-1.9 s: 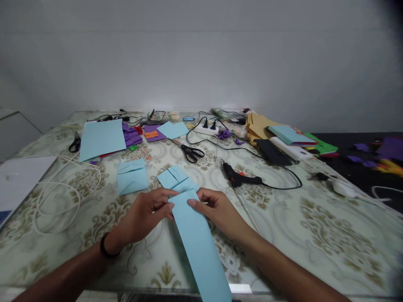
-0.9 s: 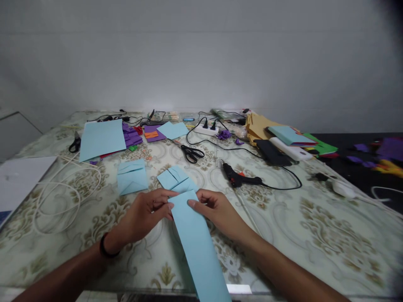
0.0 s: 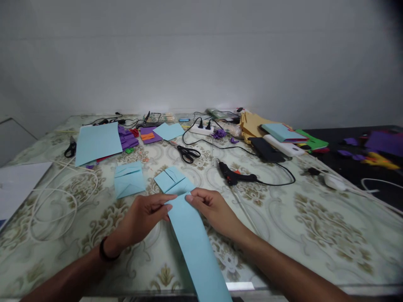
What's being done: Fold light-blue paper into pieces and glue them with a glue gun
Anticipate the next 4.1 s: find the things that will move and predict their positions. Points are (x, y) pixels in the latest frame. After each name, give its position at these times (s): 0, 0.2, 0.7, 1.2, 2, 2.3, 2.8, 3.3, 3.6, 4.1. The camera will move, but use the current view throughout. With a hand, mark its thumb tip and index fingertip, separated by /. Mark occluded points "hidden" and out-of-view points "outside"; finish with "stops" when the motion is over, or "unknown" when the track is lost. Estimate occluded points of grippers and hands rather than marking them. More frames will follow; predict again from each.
long light-blue paper strip: (195, 243) (194, 244) (190, 237) (190, 237) (186, 224) (185, 220) (181, 211) (182, 211) (178, 206) (178, 204)
left hand: (173, 207)/(178, 196) (172, 206)/(178, 195) (169, 200)/(173, 191) (176, 209)/(179, 209) (174, 207)/(173, 212) (173, 205)/(171, 210) (174, 209)/(173, 214) (175, 210)/(173, 214) (173, 207)/(170, 213) (175, 210)/(174, 215)

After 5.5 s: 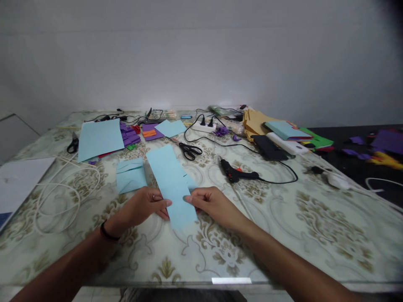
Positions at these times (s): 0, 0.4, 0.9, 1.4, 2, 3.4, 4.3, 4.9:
long light-blue paper strip: (173, 186) (173, 183) (169, 178) (166, 174) (176, 190) (174, 179) (177, 189) (196, 229)
left hand: (176, 205)/(176, 208) (176, 208)/(176, 211) (174, 202)/(175, 205) (173, 197)/(172, 205) (174, 196)/(174, 205) (158, 179)/(157, 188) (162, 184)/(158, 195) (178, 206)/(171, 217)
right hand: (183, 197)/(195, 210) (184, 197)/(196, 209) (182, 201)/(193, 207) (184, 195)/(190, 203) (182, 202)/(197, 208) (197, 183)/(198, 183) (197, 183)/(196, 176) (184, 198)/(186, 203)

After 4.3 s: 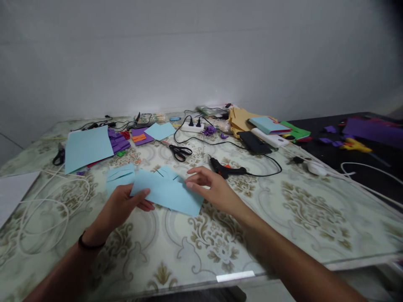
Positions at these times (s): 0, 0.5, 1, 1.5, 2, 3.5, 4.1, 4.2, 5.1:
long light-blue paper strip: (167, 192) (188, 231) (189, 243) (172, 222) (154, 195) (188, 224) (186, 234) (187, 234) (189, 240)
left hand: (152, 189)/(150, 201) (169, 209)/(164, 222) (167, 207)/(164, 216) (151, 192)/(153, 200) (126, 174)/(126, 179) (166, 204)/(162, 211) (167, 208)/(161, 221) (167, 208)/(161, 220) (169, 210)/(158, 223)
right hand: (186, 185)/(186, 178) (174, 201)/(178, 205) (170, 215)/(175, 217) (172, 212)/(181, 214) (188, 192)/(198, 195) (176, 196)/(181, 199) (174, 202)/(182, 206) (174, 201)/(183, 207) (174, 205)/(181, 217)

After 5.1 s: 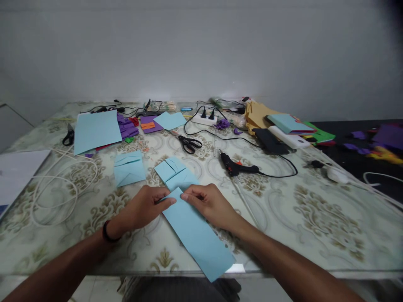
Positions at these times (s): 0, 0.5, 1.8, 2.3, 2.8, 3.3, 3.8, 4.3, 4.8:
long light-blue paper strip: (194, 230) (188, 232) (176, 197) (175, 211) (177, 218) (166, 198) (184, 207) (178, 215) (173, 222)
left hand: (176, 199)/(164, 210) (171, 191)/(167, 199) (157, 184)/(155, 188) (168, 200)/(169, 202) (171, 203)/(174, 206) (157, 186)/(159, 189) (153, 185)/(158, 187) (164, 186)/(169, 185) (169, 211)/(159, 218)
right hand: (181, 195)/(187, 207) (177, 203)/(187, 213) (189, 189)/(187, 191) (182, 198)/(181, 202) (182, 206)/(178, 207) (204, 194)/(201, 196) (200, 169)/(191, 193) unknown

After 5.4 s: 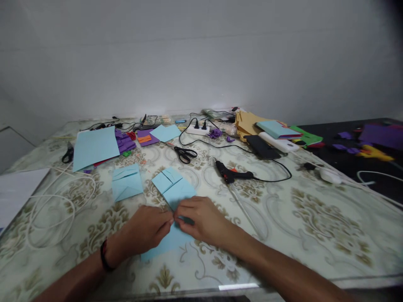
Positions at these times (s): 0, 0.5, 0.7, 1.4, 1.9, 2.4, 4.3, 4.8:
long light-blue paper strip: (173, 236) (160, 228) (158, 227) (168, 232) (173, 233) (173, 229) (167, 225) (169, 225)
left hand: (170, 220)/(164, 229) (157, 214)/(145, 222) (154, 212)/(143, 220) (165, 216)/(167, 221) (163, 218)/(167, 222) (164, 216)/(168, 219) (161, 211)/(161, 216) (163, 210)/(164, 215)
right hand: (178, 220)/(177, 222) (193, 208)/(189, 211) (193, 198)/(189, 199) (179, 218)/(175, 218) (179, 219)/(176, 219) (182, 219)/(180, 219) unknown

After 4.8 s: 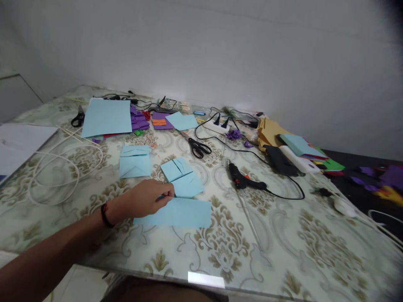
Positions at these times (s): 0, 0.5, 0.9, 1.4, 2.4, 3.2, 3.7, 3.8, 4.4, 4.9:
long light-blue paper strip: (173, 212) (175, 208) (172, 219) (176, 218) (168, 213) (166, 218) (190, 192) (189, 190) (184, 197) (189, 191)
left hand: (169, 197)/(169, 201) (170, 196)/(171, 199) (171, 205)/(171, 209) (171, 202)/(174, 208) (165, 197)/(164, 202) (167, 202)/(169, 207) (159, 181)/(156, 186) (157, 177)/(154, 183) (170, 207)/(188, 183) (179, 196)/(181, 184)

